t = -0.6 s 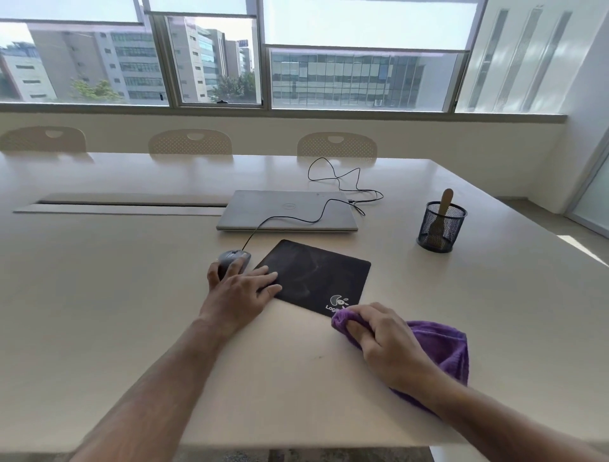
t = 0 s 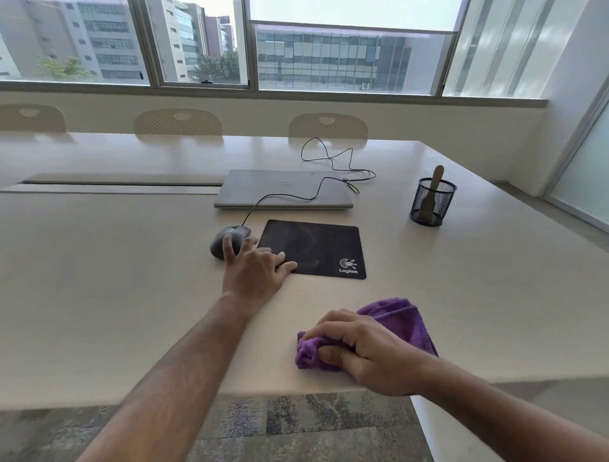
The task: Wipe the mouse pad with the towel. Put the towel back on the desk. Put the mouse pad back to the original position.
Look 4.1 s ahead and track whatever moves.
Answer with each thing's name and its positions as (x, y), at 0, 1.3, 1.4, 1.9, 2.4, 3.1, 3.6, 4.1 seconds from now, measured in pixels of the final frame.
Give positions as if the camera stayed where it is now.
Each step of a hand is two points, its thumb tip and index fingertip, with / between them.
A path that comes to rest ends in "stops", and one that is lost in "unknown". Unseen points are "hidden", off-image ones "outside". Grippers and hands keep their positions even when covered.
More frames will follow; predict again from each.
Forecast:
purple towel: (385, 326) (415, 336) (430, 321) (478, 254) (508, 271) (523, 254) stops
black Logitech mouse pad: (310, 249) (318, 250) (318, 250) (318, 250) (318, 250) (318, 250) (319, 248) (385, 240)
left hand: (293, 260)/(284, 256) (298, 265)/(284, 272) (299, 261)/(285, 269) (305, 246)/(295, 226) (306, 246)/(296, 228) (304, 247)/(270, 232) (286, 244)/(277, 232) (343, 239)/(334, 220)
right hand: (316, 348)/(299, 335) (425, 259)/(405, 269) (451, 242)/(425, 260) (471, 225)/(465, 229) (496, 251)/(490, 250) (351, 239)/(380, 246) (355, 246)/(358, 237) (421, 237)/(415, 223)

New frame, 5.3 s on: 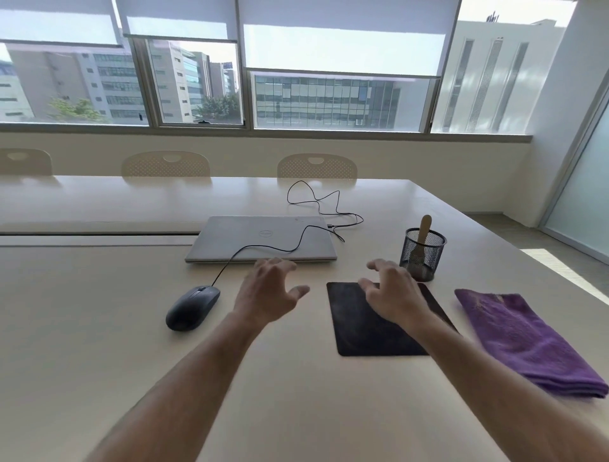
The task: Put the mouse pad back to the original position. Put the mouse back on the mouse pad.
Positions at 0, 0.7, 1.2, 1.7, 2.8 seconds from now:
black wired mouse: (192, 308) (187, 306) (198, 307) (286, 269) (386, 302)
left hand: (302, 284)/(289, 263) (169, 293)/(164, 278) (170, 291)/(165, 277) (190, 290)/(182, 276) (295, 294)/(279, 276)
right hand: (356, 281)/(363, 266) (163, 308)/(182, 283) (182, 325)/(191, 302) (276, 284)/(279, 258) (377, 314)/(380, 289)

